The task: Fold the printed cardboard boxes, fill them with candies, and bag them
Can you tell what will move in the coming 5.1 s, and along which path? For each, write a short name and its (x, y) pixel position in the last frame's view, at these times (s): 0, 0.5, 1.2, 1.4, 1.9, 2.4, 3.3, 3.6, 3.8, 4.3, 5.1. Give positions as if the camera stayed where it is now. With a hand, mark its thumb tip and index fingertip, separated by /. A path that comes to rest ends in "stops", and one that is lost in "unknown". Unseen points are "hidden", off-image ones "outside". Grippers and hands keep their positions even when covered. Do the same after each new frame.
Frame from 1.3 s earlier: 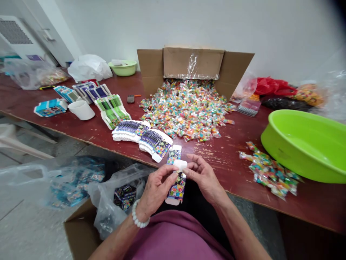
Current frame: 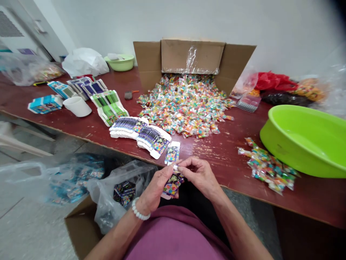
purple printed candy box: (172, 183) (171, 184) (146, 195) (160, 175) (169, 180) (165, 186) (161, 186) (150, 184) (130, 185) hidden hidden
purple printed candy box: (172, 153) (172, 153) (172, 153) (172, 153) (172, 153) (172, 153) (172, 153) (172, 153) (170, 154) (156, 175) (164, 190)
clear-wrapped candy packet: hidden hidden (196, 132) (181, 153) hidden hidden hidden hidden hidden hidden hidden
left hand: (174, 166)/(183, 164) (174, 171)/(177, 168) (146, 199)/(143, 194) (162, 181)/(156, 178) (175, 181)/(179, 172) (166, 167)/(174, 174) (163, 167)/(172, 165) (150, 169)/(156, 166) (134, 178)/(137, 175) (156, 168)/(170, 175) (177, 203)/(176, 196)
right hand: (178, 168)/(180, 171) (182, 150)/(181, 153) (201, 128)/(199, 133) (187, 147)/(188, 150) (179, 164)/(174, 160) (170, 173)/(172, 175) (164, 180)/(163, 176) (153, 195)/(159, 163) (164, 177)/(167, 154) (166, 185)/(158, 181) (173, 186)/(172, 185)

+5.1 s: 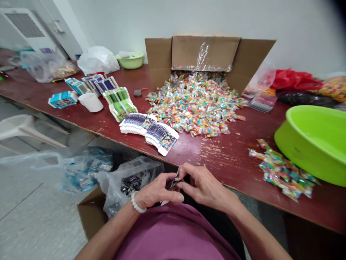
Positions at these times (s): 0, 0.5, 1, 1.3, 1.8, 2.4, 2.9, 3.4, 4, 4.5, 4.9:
purple printed candy box: (172, 185) (175, 175) (178, 174) (178, 183) (177, 181) (178, 184) (178, 183) (178, 185) (163, 197) (172, 172) (177, 176)
clear-wrapped candy packet: hidden hidden hidden hidden hidden hidden hidden hidden (196, 131) (192, 146) hidden
left hand: (185, 199)/(184, 192) (187, 179)/(183, 179) (179, 175)/(173, 161) (180, 176)/(180, 171) (178, 173)/(176, 168) (175, 168)/(183, 170) (177, 165)/(187, 177) (175, 166)/(184, 168) (162, 203)/(164, 193) (176, 177)/(178, 169) (178, 162)/(185, 167)
right hand: (181, 182)/(181, 181) (180, 168)/(183, 174) (185, 166)/(184, 163) (184, 168)/(185, 160) (182, 169)/(185, 169) (184, 170)/(185, 172) (183, 166)/(183, 171) (181, 173)/(179, 176) (198, 127)/(198, 128) (201, 138)/(199, 142) (189, 164)/(186, 167)

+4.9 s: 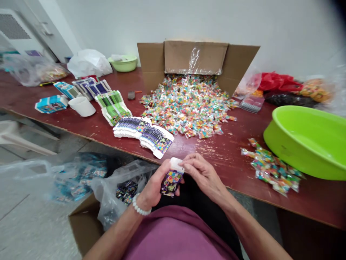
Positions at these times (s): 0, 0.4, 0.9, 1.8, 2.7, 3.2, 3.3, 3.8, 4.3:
purple printed candy box: hidden hidden hidden (163, 146) (169, 155) (173, 162) (174, 162) (178, 168) (176, 168)
left hand: (173, 165)/(181, 169) (172, 165)/(177, 163) (167, 160)/(183, 165) (143, 168)/(141, 163) (168, 169)/(171, 162) (185, 186)/(187, 170) (185, 187)/(186, 174) (186, 187)/(189, 173) (176, 175)/(185, 172)
right hand: (184, 167)/(181, 169) (176, 169)/(175, 171) (174, 172)/(174, 176) (166, 144)/(171, 135) (176, 147)/(177, 149) (166, 171)/(171, 153) (168, 171)/(172, 153) (175, 171)/(178, 154) (177, 165)/(177, 153)

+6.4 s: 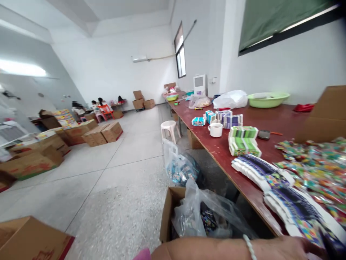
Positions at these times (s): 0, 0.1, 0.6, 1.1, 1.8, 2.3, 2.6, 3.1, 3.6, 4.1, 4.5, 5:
purple printed candy box: hidden hidden hidden (299, 243) outside outside outside outside outside outside outside outside

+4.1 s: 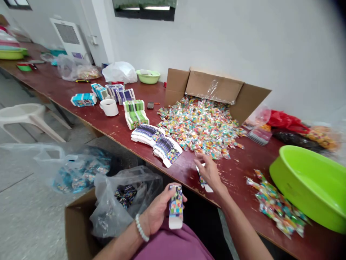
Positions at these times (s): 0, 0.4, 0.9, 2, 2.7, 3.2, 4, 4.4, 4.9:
purple printed candy box: (176, 205) (155, 218) (175, 184) (179, 192) (173, 194) hidden hidden hidden hidden
purple printed candy box: (204, 180) (204, 180) (204, 180) (204, 180) (204, 180) (203, 174) (180, 194) (182, 199) (182, 190)
left hand: (177, 189)/(180, 189) (154, 224)/(162, 211) (180, 186)/(181, 177) (182, 175)/(186, 179) (178, 175)/(187, 175) (147, 178)/(146, 173) (189, 209)/(186, 203) (195, 224)/(187, 212) (193, 200)/(188, 201)
right hand: (195, 159)/(193, 156) (193, 147)/(191, 145) (192, 162)/(192, 165) (186, 179)/(184, 181) (181, 184)/(179, 186) (195, 188)/(203, 173) (191, 194)/(185, 187) (189, 203)/(190, 205) (190, 188)/(189, 194)

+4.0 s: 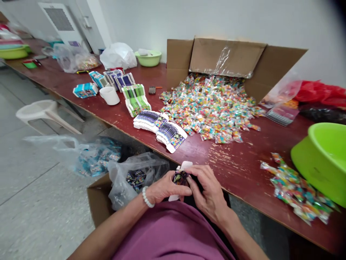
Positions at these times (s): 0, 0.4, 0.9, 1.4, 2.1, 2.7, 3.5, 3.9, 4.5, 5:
purple printed candy box: (181, 179) (183, 184) (183, 175) (186, 176) (185, 193) (185, 189) (181, 188) (182, 194) (162, 184) (185, 175)
left hand: (191, 193)/(189, 188) (197, 208)/(189, 196) (195, 184)/(191, 186) (187, 175)/(185, 163) (184, 169)/(199, 182) (187, 172)/(198, 180) (181, 164)/(195, 179) (186, 174)/(191, 176) (165, 192)/(166, 187) (191, 176)/(193, 168)
right hand: (193, 179)/(186, 173) (191, 188)/(191, 190) (192, 174)/(192, 179) (193, 170)/(193, 165) (196, 181)/(192, 178) (190, 178)/(192, 180) (188, 177)/(183, 175) (200, 147)/(200, 141) (218, 136)/(215, 140) (195, 168)/(191, 172)

